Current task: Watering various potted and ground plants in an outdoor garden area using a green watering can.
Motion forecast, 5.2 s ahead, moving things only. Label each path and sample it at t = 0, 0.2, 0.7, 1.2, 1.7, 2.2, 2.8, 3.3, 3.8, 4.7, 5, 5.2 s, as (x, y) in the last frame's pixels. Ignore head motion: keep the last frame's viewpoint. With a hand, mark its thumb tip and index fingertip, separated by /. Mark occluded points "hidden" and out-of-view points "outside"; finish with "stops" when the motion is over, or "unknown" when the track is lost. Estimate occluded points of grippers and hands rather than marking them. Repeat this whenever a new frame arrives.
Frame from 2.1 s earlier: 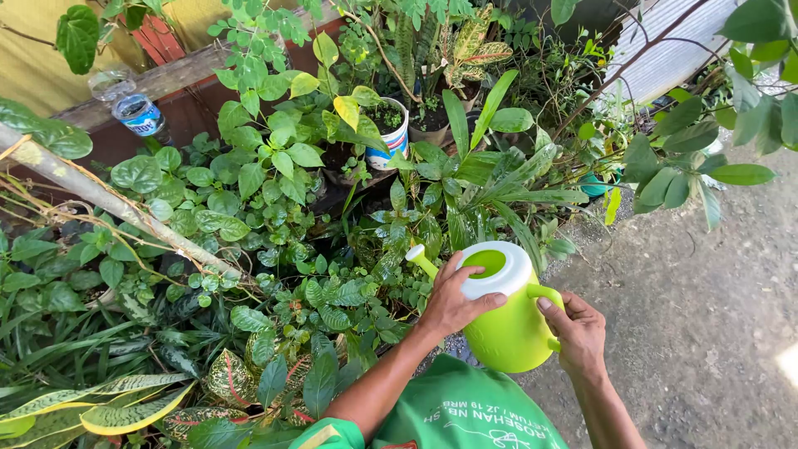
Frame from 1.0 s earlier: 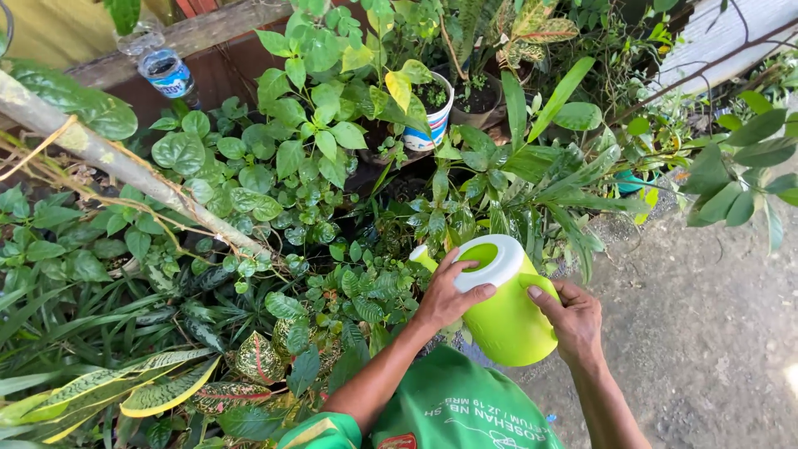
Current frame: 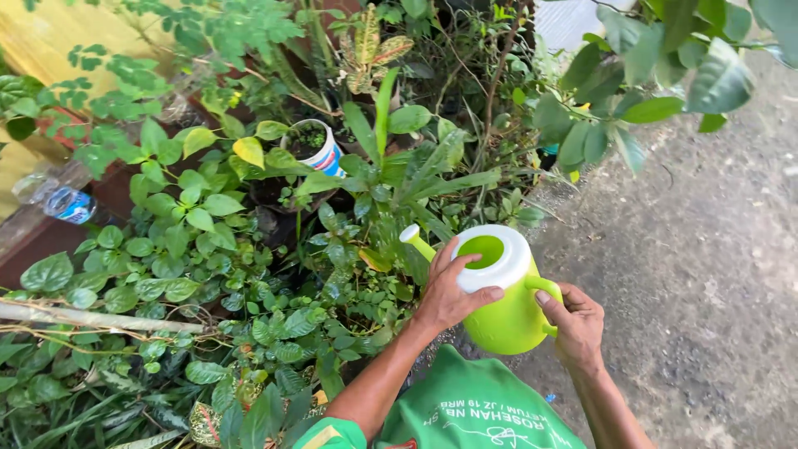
lime green watering can with white top: (500, 289) (525, 290) (545, 279) (541, 231) (534, 202) (560, 212) (575, 230) (536, 190) (528, 180) (538, 185) (518, 178) (508, 177)
left hand: (497, 295)/(476, 261) (526, 297)/(502, 261) (546, 285)/(525, 248) (527, 224)/(523, 202) (513, 191)/(511, 182) (558, 199)/(540, 180) (570, 219)/(552, 199) (524, 175)/(515, 164) (516, 168)/(508, 155) (526, 176)/(513, 163) (503, 166)/(493, 155) (490, 163)/(481, 155)
right hand: (544, 300)/(541, 290) (573, 302)/(570, 291) (596, 294)/(596, 283) (585, 237)/(591, 232) (565, 194)/(572, 187) (590, 208)/(597, 208) (599, 225)/(607, 229) (553, 175)/(563, 174) (549, 167)/(559, 169) (575, 180)/(578, 174) (538, 164)/(547, 157) (526, 160)/(536, 153)

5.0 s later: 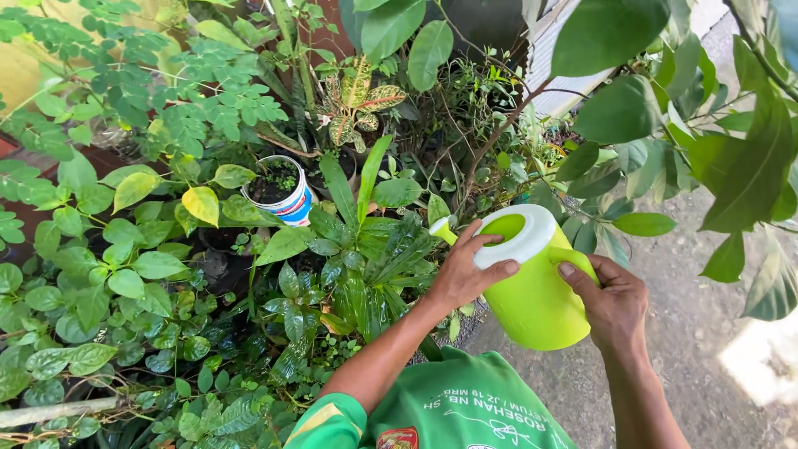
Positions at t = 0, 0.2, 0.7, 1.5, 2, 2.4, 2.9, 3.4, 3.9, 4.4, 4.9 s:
lime green watering can with white top: (530, 277) (519, 273) (518, 281) (546, 285) (521, 273) (520, 270) (546, 277) (540, 274) (510, 265) (516, 271) (538, 281)
left hand: (516, 264)/(501, 236) (502, 260)/(488, 234) (511, 272)/(494, 240) (541, 273)/(522, 239) (506, 260)/(492, 235) (505, 259)/(491, 233) (542, 270)/(522, 237) (530, 266)/(512, 235) (493, 253)/(481, 229) (502, 263)/(487, 232) (534, 278)/(512, 241)
right hand: (557, 268)/(567, 261) (544, 262)/(555, 254) (551, 276)/(560, 273) (578, 279)/(587, 277) (548, 260)/(557, 252) (546, 259)/(556, 252) (577, 275)/(586, 272) (570, 268)/(579, 266) (535, 254)/(545, 245) (541, 263)/(553, 257) (572, 280)/(581, 278)

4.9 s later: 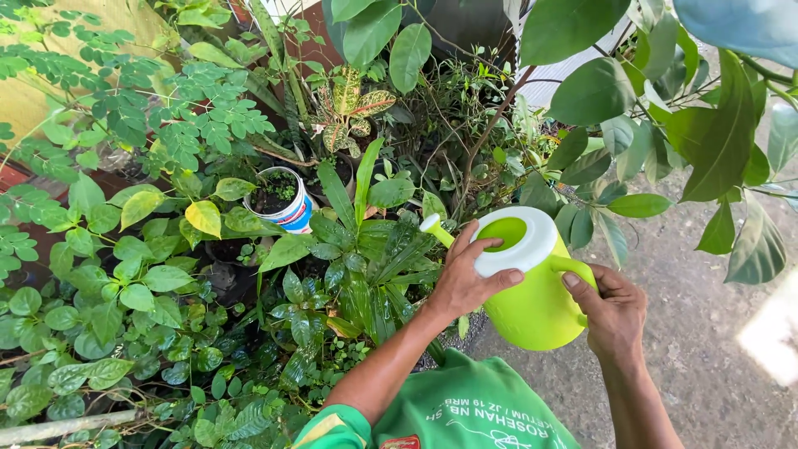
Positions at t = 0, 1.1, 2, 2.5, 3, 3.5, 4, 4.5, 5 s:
lime green watering can with white top: (527, 278) (497, 277) (522, 282) (500, 270) (498, 266) (521, 277) (514, 271) (494, 267) (494, 271)
left hand: (521, 276)/(500, 241) (481, 269)/(468, 241) (516, 272)/(497, 243) (483, 260)/(470, 235) (484, 259)/(468, 231) (517, 268)/(496, 238) (506, 265)/(487, 236) (478, 254)/(464, 233) (482, 262)/(466, 236)
right hand: (560, 276)/(570, 272) (520, 266)/(531, 258) (550, 275)/(558, 269) (525, 255)/(535, 246) (521, 256)/(531, 247) (554, 272)/(563, 266) (543, 262)/(552, 257) (517, 252)/(526, 242) (518, 261)/(525, 252)

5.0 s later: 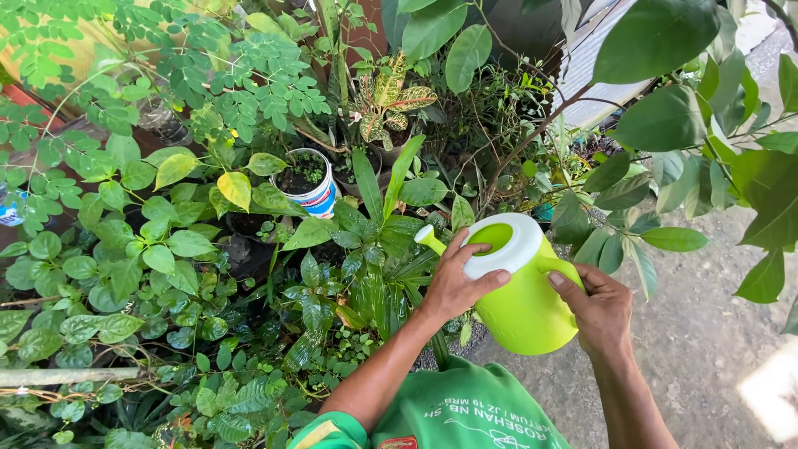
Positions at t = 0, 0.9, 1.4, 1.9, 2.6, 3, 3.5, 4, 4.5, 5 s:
lime green watering can with white top: (519, 283) (520, 296) (500, 277) (514, 277) (526, 285) (505, 274) (493, 260) (521, 273) (535, 276) (492, 265)
left hand: (510, 273)/(491, 244) (506, 285)/(490, 255) (483, 264)/(470, 240) (506, 267)/(488, 240) (516, 274)/(498, 245) (493, 262)/(478, 236) (477, 247)/(465, 225) (515, 264)/(495, 244) (528, 267)/(506, 249) (480, 254)/(466, 237)
right hand: (545, 276)/(553, 268) (545, 286)/(554, 279) (520, 262)/(530, 252) (542, 270)/(551, 264) (552, 278)/(561, 271) (526, 260)/(536, 252) (512, 245)/(521, 239) (551, 269)/(558, 263) (563, 271)/(572, 266) (514, 256)/(524, 247)

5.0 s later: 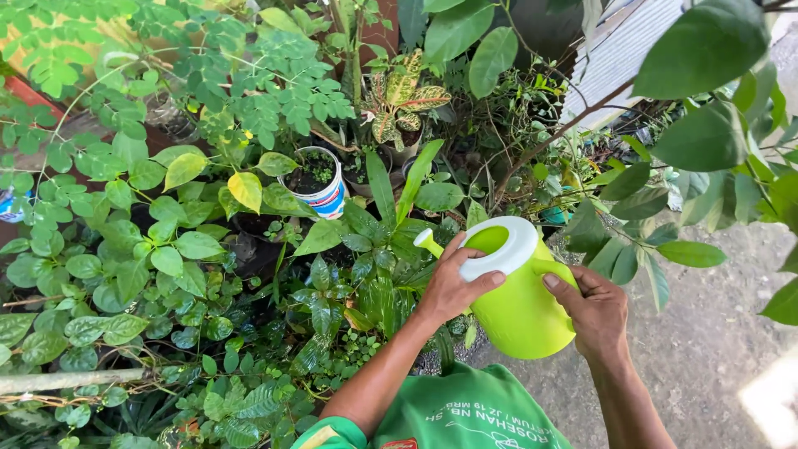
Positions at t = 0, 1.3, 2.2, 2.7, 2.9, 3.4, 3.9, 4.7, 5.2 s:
lime green watering can with white top: (515, 287) (552, 383) (512, 444) (449, 417) (437, 408) (435, 399) (450, 410) (396, 430) (405, 438)
left hand: (503, 276)/(486, 254) (559, 417)/(528, 361) outside/(479, 414) (432, 424)/(419, 378) (416, 409)/(411, 368) (423, 407)/(408, 371) (442, 419)/(421, 377) (372, 428)/(371, 383) outside/(381, 388)
right hand: (539, 279)/(550, 270) (607, 413)/(606, 397) (558, 448)/(555, 427) (481, 416)/(483, 396) (465, 406)/(465, 388) (471, 401)/(472, 385) (488, 414)/(490, 398) (419, 424)/(423, 403) (447, 436)/(448, 419)

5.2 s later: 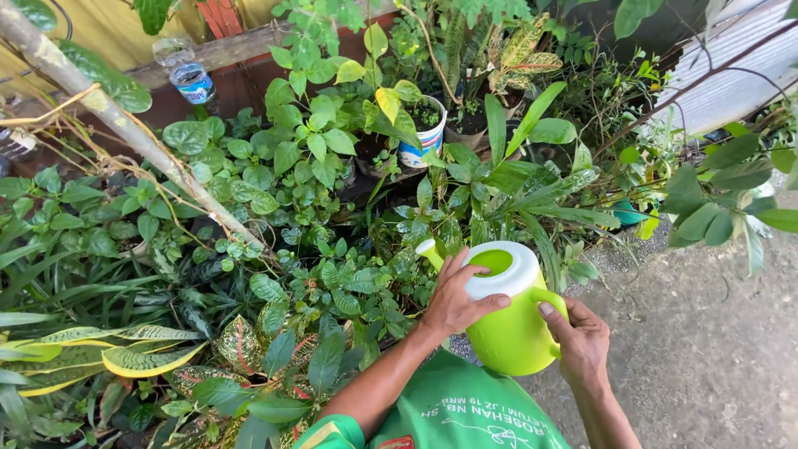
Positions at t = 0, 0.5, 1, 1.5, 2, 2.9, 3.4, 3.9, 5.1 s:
lime green watering can with white top: (509, 308) (528, 312) (504, 302) (487, 287) (507, 294) (508, 306) (468, 290) (486, 293) (459, 290)
left hand: (505, 303)/(487, 274) (530, 311)/(506, 278) (496, 293)/(481, 267) (477, 274)/(464, 256) (502, 290)/(484, 263) (498, 296)/(484, 273) (456, 271)/(449, 256) (482, 278)/(469, 260) (449, 273)/(437, 267)
right hand: (548, 311)/(547, 302) (570, 321)/(568, 311) (539, 299)/(538, 292) (503, 274)/(510, 272) (546, 298)/(544, 291) (541, 304)/(542, 296) (480, 275)/(489, 273) (510, 286)/(514, 286) (472, 277)/(478, 273)

